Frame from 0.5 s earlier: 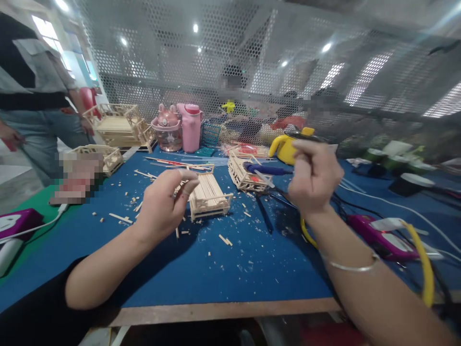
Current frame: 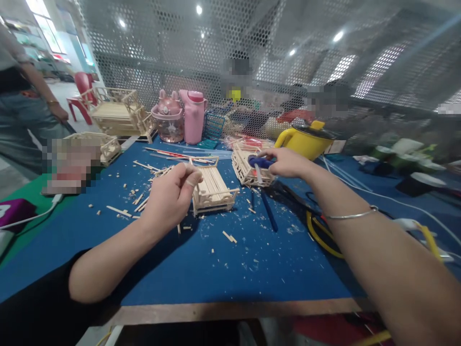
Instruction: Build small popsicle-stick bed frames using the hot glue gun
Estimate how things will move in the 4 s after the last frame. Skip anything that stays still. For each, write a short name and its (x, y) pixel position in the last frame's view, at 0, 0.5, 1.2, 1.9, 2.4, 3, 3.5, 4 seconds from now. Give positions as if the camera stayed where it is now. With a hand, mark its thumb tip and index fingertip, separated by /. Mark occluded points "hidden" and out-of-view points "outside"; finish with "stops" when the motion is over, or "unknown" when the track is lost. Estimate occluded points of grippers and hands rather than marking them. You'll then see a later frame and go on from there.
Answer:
blue hot glue gun: (264, 161) (290, 190) (273, 201) (273, 201) (314, 165) (258, 158) (274, 164) (274, 164)
left hand: (200, 173)/(199, 180) (204, 179)/(204, 183) (204, 179)/(205, 183) (205, 181)/(205, 184) (205, 181)/(206, 183) (212, 188)/(217, 185) (222, 200)/(230, 193) (227, 203)/(232, 194)
right hand: (272, 170)/(257, 158) (274, 205)/(270, 186) (265, 211)/(257, 192) (265, 211)/(257, 193) (293, 176)/(287, 180) (262, 160)/(255, 153) (232, 202)/(232, 197) (234, 202)/(234, 207)

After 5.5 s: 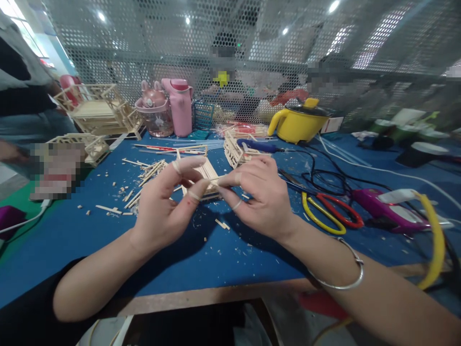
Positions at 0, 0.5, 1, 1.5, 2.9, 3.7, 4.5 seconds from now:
left hand: (205, 185)/(204, 160) (209, 189)/(200, 155) (210, 189)/(202, 158) (198, 188)/(211, 147) (206, 184)/(219, 147) stops
right hand: (220, 185)/(220, 190) (217, 190)/(218, 190) (220, 188)/(219, 192) (223, 184)/(225, 190) (236, 185)/(227, 161) (222, 187)/(217, 164) (220, 183)/(219, 162)

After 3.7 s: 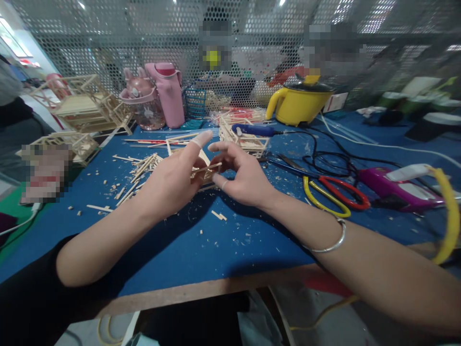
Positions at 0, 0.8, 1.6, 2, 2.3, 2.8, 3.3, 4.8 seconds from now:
left hand: (201, 176)/(210, 135) (201, 174)/(210, 133) (200, 172)/(204, 132) (201, 173)/(205, 130) (199, 178)/(208, 134) (201, 173)/(207, 138) (204, 172)/(206, 174) (199, 172)/(207, 137)
right hand: (216, 176)/(208, 152) (213, 172)/(210, 149) (212, 174)/(210, 148) (213, 173)/(210, 148) (212, 173)/(211, 148) (211, 173)/(211, 148) (211, 174)/(212, 149) (212, 174)/(212, 173)

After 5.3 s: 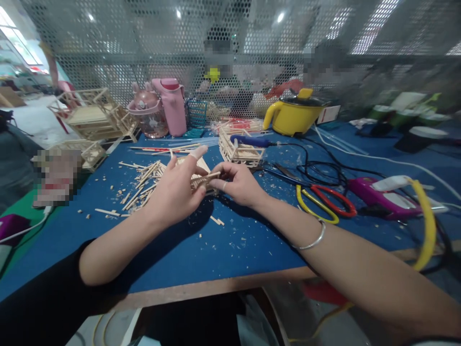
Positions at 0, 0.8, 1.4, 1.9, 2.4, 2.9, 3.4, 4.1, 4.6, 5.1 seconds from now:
small slatted stick bed frame: (200, 174) (190, 173) (189, 177) stops
left hand: (199, 185)/(207, 150) (197, 171)/(198, 150) (193, 192)/(204, 160) (195, 188)/(205, 158) (193, 192)/(205, 155) (195, 190)/(205, 155) (197, 189)/(205, 158) (196, 186)/(204, 154) (185, 191)/(198, 154) (179, 182)/(188, 146)
right hand: (210, 182)/(211, 181) (208, 183)/(210, 182) (205, 188)/(209, 187) (203, 190)/(208, 184) (205, 187)/(208, 187) (205, 186)/(207, 187) (206, 187)/(207, 187) (206, 187)/(207, 187) (206, 187)/(208, 186) (221, 182)/(219, 169)

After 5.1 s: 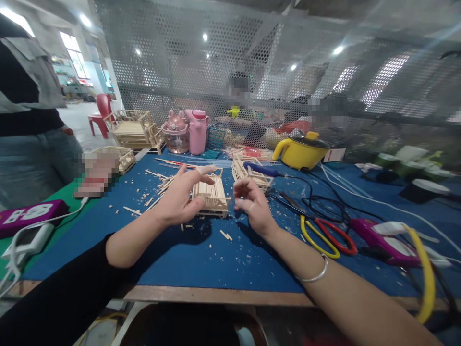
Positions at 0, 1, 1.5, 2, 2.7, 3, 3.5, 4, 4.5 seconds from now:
blue hot glue gun: (262, 170) (256, 167) (261, 163) (262, 177) (265, 211) (263, 211) (263, 210) (269, 211) (259, 237)
left hand: (202, 196)/(214, 169) (211, 205)/(218, 181) (209, 203)/(218, 173) (211, 203)/(220, 174) (211, 200)/(219, 173) (210, 200)/(219, 173) (211, 200)/(219, 173) (207, 203)/(217, 172) (210, 201)/(218, 173)
right hand: (235, 201)/(235, 190) (257, 178)/(253, 164) (264, 173)/(254, 164) unknown

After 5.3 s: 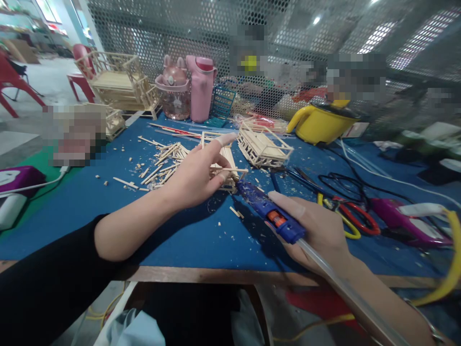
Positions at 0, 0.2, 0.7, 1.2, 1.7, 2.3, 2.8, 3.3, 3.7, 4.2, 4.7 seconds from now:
blue hot glue gun: (271, 211) (271, 211) (276, 210) (271, 160) (268, 130) (279, 139) stops
short wooden stick: (235, 211) (235, 211) (235, 211) (235, 211) (235, 211) (235, 211) (235, 211) (251, 194) (243, 176) (241, 187) (246, 182)
left hand: (223, 172)/(236, 138) (223, 172)/(235, 137) (223, 172)/(235, 138) (221, 173)/(235, 139) (221, 176)/(235, 138) (197, 127)/(202, 111) (192, 128)/(191, 143) (207, 143)/(207, 123) (220, 180)/(238, 129) (235, 191)/(263, 143) (239, 182)/(252, 142)

